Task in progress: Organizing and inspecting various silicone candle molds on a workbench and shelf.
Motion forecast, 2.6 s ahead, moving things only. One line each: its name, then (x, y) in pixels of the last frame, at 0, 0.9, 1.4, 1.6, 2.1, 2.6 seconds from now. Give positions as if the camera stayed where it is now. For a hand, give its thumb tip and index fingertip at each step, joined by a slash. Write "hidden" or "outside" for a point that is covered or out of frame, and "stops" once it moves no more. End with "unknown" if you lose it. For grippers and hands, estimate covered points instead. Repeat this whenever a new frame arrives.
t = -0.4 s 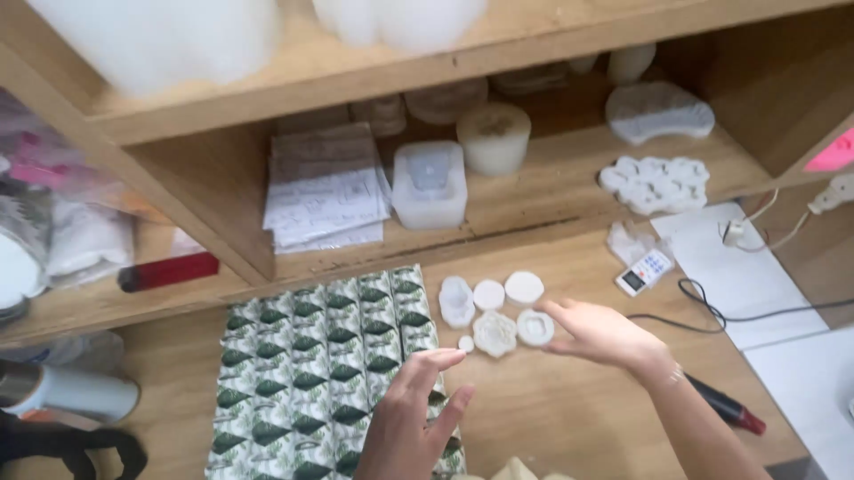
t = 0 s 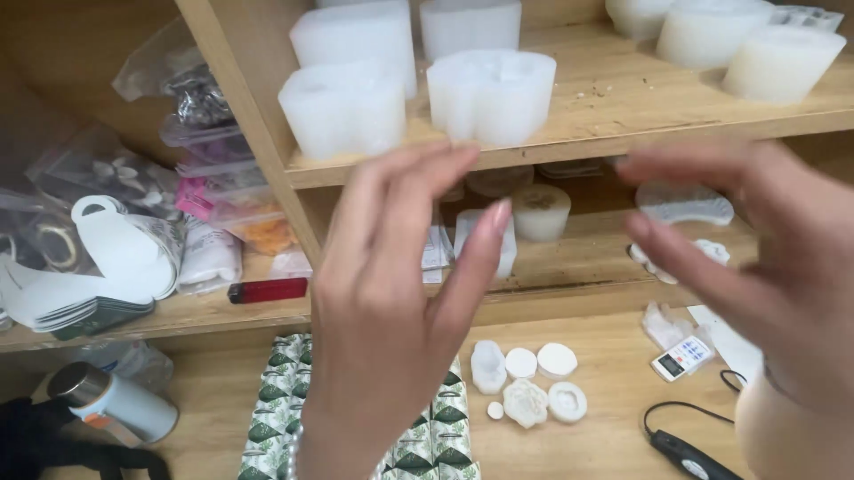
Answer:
large white flower-shaped silicone mold: (491, 96) (523, 100) (549, 378) (531, 443) (526, 469) (546, 474)
left hand: (504, 218)/(470, 155) (462, 162)/(439, 108) (520, 419)/(501, 368) (517, 454)/(502, 426) (508, 463)/(501, 446) (493, 414)/(485, 394)
right hand: (621, 242)/(641, 164) (490, 176)/(630, 58) (528, 426)/(605, 387) outside/(559, 436) outside/(529, 437) outside/(551, 449)

